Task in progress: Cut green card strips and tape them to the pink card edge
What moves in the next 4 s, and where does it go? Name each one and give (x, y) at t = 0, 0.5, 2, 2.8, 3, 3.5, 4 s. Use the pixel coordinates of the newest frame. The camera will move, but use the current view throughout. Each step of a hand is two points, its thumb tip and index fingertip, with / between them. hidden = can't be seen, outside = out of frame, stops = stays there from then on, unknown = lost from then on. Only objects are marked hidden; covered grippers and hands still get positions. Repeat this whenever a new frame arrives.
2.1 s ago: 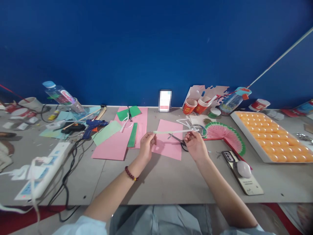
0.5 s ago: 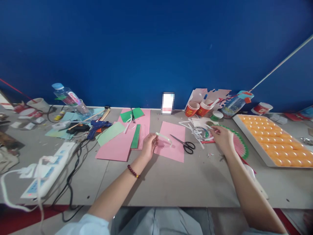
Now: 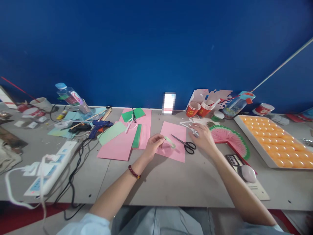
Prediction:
light green card strip: (169, 142) (174, 151) (176, 149) (175, 149) (177, 149) (186, 141) (197, 141)
small pink card sheet: (172, 141) (172, 141) (169, 141) (169, 141) (169, 140) (162, 132) (172, 139)
left hand: (164, 139)/(164, 140) (169, 144)/(169, 147) (164, 175)/(168, 168) (159, 157)/(158, 150) (158, 150)/(159, 148) (147, 130)/(153, 127) (152, 135)/(151, 134)
right hand: (189, 133)/(188, 128) (177, 147)/(175, 149) (174, 141)/(171, 139) (172, 142)/(170, 140) (175, 141)/(173, 139) (185, 135)/(184, 133) (196, 135)/(194, 133)

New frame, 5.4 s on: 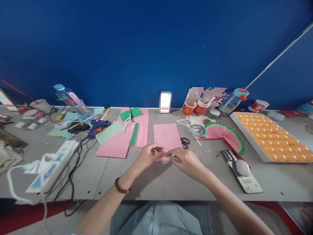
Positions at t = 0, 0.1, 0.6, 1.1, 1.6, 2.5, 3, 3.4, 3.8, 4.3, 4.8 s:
light green card strip: (170, 157) (170, 157) (173, 158) (170, 157) (170, 156) (169, 157) (165, 157) (166, 147) (172, 144) (166, 152) (165, 157)
left hand: (164, 151)/(164, 149) (164, 152)/(164, 149) (158, 154)/(160, 151) (156, 155)/(156, 152) (155, 156)/(156, 152) (153, 157)/(156, 151) (150, 158)/(151, 151) (152, 152)/(153, 145) (158, 149)/(160, 143) (150, 153)/(153, 148) (149, 157)/(152, 152)
right hand: (172, 158)/(167, 156) (171, 158)/(166, 155) (176, 159)/(173, 155) (184, 156)/(182, 154) (184, 153)/(182, 149) (183, 153)/(181, 150) (177, 152)/(175, 148) (178, 140)/(175, 134) (183, 136)/(182, 129) (179, 149)/(177, 143) (180, 155)/(176, 152)

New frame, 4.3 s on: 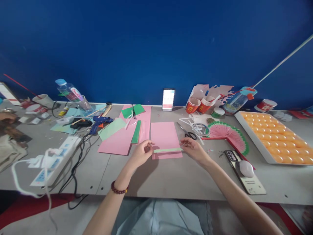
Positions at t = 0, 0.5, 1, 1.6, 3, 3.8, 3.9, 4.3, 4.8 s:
left hand: (152, 150)/(155, 145) (151, 155)/(154, 150) (150, 156)/(154, 150) (151, 156)/(154, 149) (151, 156)/(152, 147) (158, 169)/(160, 160) (158, 169)/(160, 160) (159, 168)/(161, 155) (159, 168)/(161, 155)
right hand: (181, 147)/(180, 142) (182, 153)/(178, 150) stops

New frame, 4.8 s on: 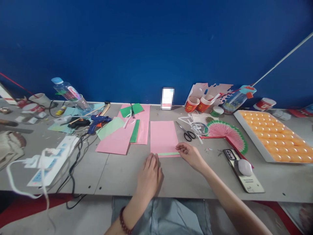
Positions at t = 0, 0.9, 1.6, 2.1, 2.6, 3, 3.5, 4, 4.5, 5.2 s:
left hand: (158, 167)/(160, 154) (160, 166)/(161, 154) (161, 166)/(162, 153) (161, 166)/(162, 154) (161, 167)/(162, 154) (160, 167)/(161, 154) (159, 167)/(159, 154) (151, 167)/(155, 155) (152, 170)/(158, 160) (151, 171)/(158, 159)
right hand: (180, 152)/(177, 149) (182, 153)/(178, 149) (182, 154)/(178, 149) (182, 154)/(178, 150) (183, 158)/(175, 150) (170, 167)/(165, 155) (185, 164)/(179, 156) (174, 166)/(168, 156) (173, 166)/(169, 156) (180, 166)/(175, 157)

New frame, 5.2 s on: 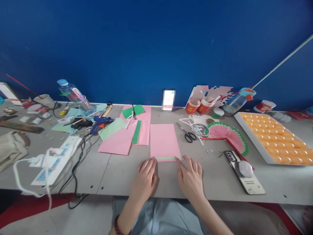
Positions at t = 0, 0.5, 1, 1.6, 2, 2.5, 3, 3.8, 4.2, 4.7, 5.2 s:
light green card strip: (165, 159) (167, 157) (168, 144) (169, 141) stops
small pink card sheet: (164, 142) (165, 141) (166, 130) stops
thin roll of double-sided tape: (201, 131) (201, 131) (201, 131) (201, 131) (201, 131) (201, 131) (201, 130) (208, 134) (217, 132) (184, 139) (176, 146)
left hand: (152, 172)/(159, 160) (150, 171)/(157, 160) (153, 156)/(160, 147) (139, 130)/(140, 128) (149, 134)/(153, 130) (155, 143)/(161, 140) (157, 140)/(159, 137) (154, 137)/(158, 135) (154, 139)/(158, 138) (165, 144)/(167, 136) (165, 146)/(171, 143)
right hand: (182, 168)/(176, 159) (185, 166)/(180, 157) (182, 150)/(180, 144) (181, 140)/(179, 138) (180, 141)/(178, 139) (181, 139)/(178, 137) (202, 136)/(200, 132) (205, 130)/(204, 129) (227, 128)/(225, 127) (191, 141)/(188, 131) (184, 148)/(179, 139)

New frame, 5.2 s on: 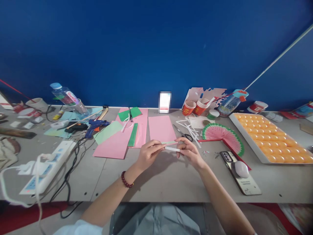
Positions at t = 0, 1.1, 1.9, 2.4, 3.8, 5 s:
thin roll of double-sided tape: (172, 149) (209, 133) (160, 128) (120, 140) stops
bright green card sheet: (130, 114) (130, 114) (130, 114) (130, 114) (157, 117) (150, 132)
left hand: (161, 148)/(167, 145) (161, 145)/(164, 142) (155, 144)/(158, 142) unknown
right hand: (180, 150)/(175, 142) (197, 134)/(195, 130) (162, 139)/(154, 134) (123, 144)/(119, 143) (165, 106)/(160, 103) (186, 138)/(187, 139)

